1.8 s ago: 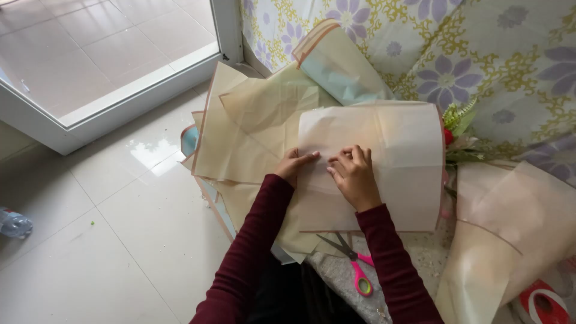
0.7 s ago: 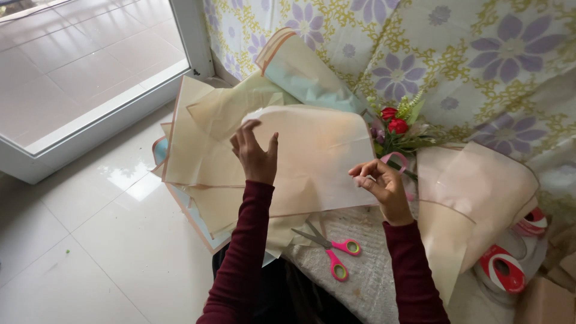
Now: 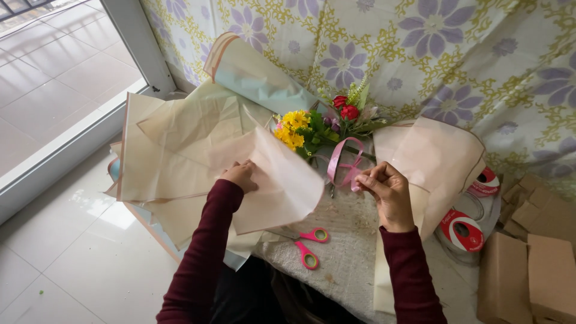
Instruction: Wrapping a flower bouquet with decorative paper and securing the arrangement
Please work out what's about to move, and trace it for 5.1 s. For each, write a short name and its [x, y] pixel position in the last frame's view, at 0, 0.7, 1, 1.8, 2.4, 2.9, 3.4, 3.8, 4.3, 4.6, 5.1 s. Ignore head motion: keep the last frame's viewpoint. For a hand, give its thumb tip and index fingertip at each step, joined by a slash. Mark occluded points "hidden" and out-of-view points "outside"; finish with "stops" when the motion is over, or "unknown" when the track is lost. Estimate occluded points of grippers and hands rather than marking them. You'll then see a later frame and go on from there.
pale pink wrapping paper sheet: [267, 180] [273, 176] [271, 181] [273, 192] stops
small piece of clear tape: [356, 184] [357, 190] [366, 195] [395, 202] [408, 212] [421, 212] [430, 222] [427, 226] [428, 225] [423, 226] [422, 231]
left hand: [257, 188]/[254, 167] [286, 208]/[315, 178] [332, 190]/[331, 181] [391, 203]/[389, 198] [405, 197]/[394, 205] [417, 200]/[416, 195] [425, 217]/[432, 211] [427, 229]/[429, 217] [424, 229]/[417, 221] [422, 227]/[416, 220] [421, 233]/[419, 227]
right hand: [359, 176]/[370, 182] [360, 182]/[372, 186] [370, 191]/[381, 194] [404, 203]/[407, 207] [415, 216]/[414, 219] [435, 218]/[437, 223] [431, 225]/[442, 228] [433, 229]/[448, 232] [440, 222]/[453, 219] [437, 225]/[434, 218] [435, 224]/[430, 225]

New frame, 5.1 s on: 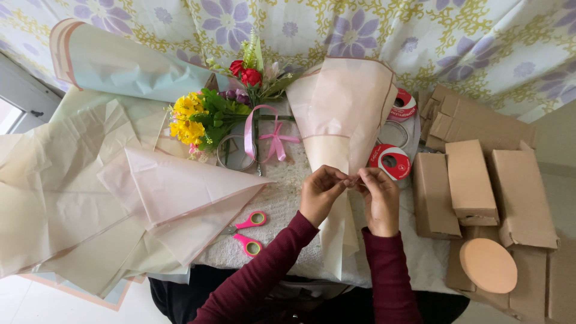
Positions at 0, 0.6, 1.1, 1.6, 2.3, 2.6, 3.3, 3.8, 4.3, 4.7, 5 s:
small piece of clear tape: [351, 180] [350, 179] [363, 174] [354, 182] [350, 183] [349, 184] [346, 183] [347, 181] [347, 182] [348, 180] [350, 174]
left hand: [351, 182]/[347, 177] [350, 184]/[344, 175] [343, 185]/[345, 169] [343, 195]/[344, 162] stops
right hand: [361, 169]/[357, 171] [359, 172]/[360, 170] [372, 169]/[372, 167] [355, 180]/[360, 174] [351, 185]/[356, 174] [348, 185]/[353, 176] [346, 184]/[350, 177] [346, 182]/[351, 171] [348, 187]/[355, 170] [346, 183]/[362, 161] [349, 175]/[364, 157]

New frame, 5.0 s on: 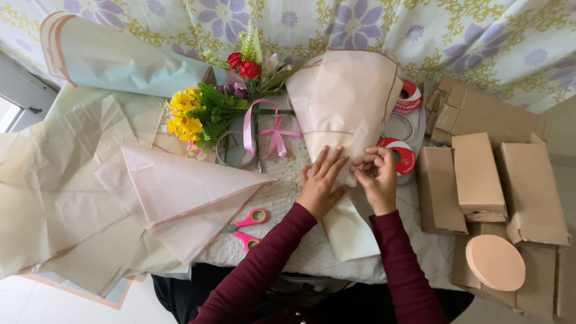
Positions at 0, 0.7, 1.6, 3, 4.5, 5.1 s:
left hand: [346, 191]/[348, 159] [345, 191]/[350, 159] [347, 191]/[350, 159] [346, 193]/[350, 160] [354, 194]/[348, 160] [340, 196]/[313, 159]
right hand: [352, 170]/[368, 150] [361, 176]/[382, 161] [351, 175]/[371, 145] [355, 166]/[377, 148] [359, 169]/[358, 163] [353, 182]/[352, 165]

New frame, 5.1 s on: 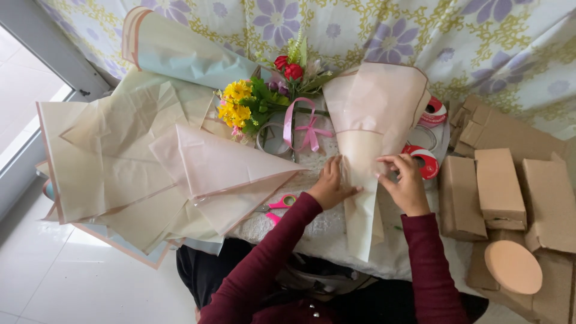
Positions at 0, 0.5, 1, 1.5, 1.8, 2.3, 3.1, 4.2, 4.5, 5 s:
left hand: [364, 190]/[341, 155] [368, 168]/[336, 148] [359, 190]/[341, 139] [354, 191]/[339, 144] [355, 182]/[338, 145] [358, 185]/[341, 146] [357, 194]/[360, 144] [364, 187]/[361, 148] [358, 186]/[371, 161] [352, 186]/[373, 172]
right hand: [377, 179]/[378, 162] [354, 213]/[350, 211] [361, 233]/[358, 237] [360, 203]/[353, 191] [369, 206]/[373, 200] [356, 211]/[353, 198] [367, 214]/[374, 203] [402, 209]/[388, 197] [408, 191]/[395, 183] [391, 197]/[392, 184]

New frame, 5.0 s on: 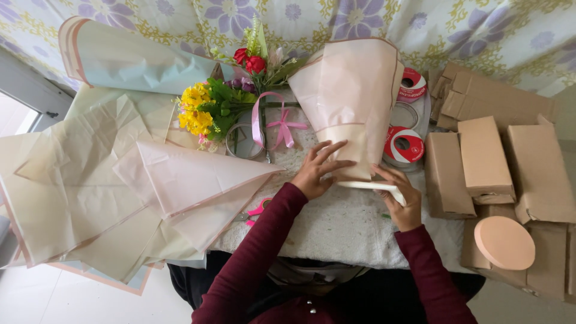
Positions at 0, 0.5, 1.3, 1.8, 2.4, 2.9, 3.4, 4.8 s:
left hand: [335, 178]/[354, 161] [341, 179]/[352, 153] [331, 175]/[329, 170] [340, 178]/[333, 179] [339, 167]/[338, 188] [339, 184]/[343, 178] [349, 185]/[355, 158] [358, 176]/[356, 167]
right hand: [373, 187]/[373, 174] [382, 176]/[378, 165] [414, 179]/[379, 180] [366, 179]/[347, 174] [364, 201]/[350, 185] [383, 183]/[386, 156] [374, 193]/[377, 190] [375, 185]/[378, 177]

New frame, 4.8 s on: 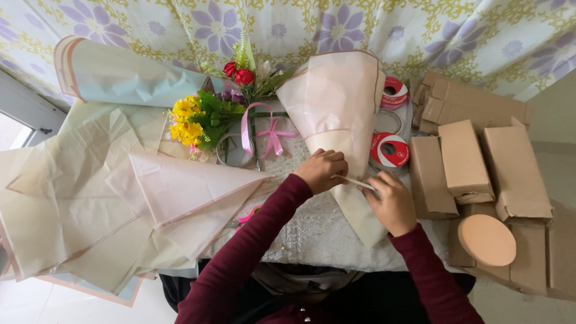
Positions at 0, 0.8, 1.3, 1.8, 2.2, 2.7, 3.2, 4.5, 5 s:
pink and cream paper bouquet cone: [335, 131] [333, 130] [334, 130] [333, 130] [332, 128] [324, 128] stops
left hand: [345, 183]/[342, 173] [351, 180]/[346, 173] [355, 189]/[355, 185] [337, 179]/[320, 177] [340, 174]/[316, 165] [324, 192]/[304, 174] [317, 198]/[301, 170] [315, 182]/[301, 174] [310, 195]/[310, 187]
right hand: [361, 190]/[364, 183] [390, 186]/[377, 181] [362, 204]/[357, 189] [353, 196]/[358, 178] [338, 194]/[336, 180] [349, 193]/[339, 189] [333, 206]/[317, 195] [357, 204]/[336, 193] [341, 217]/[332, 190]

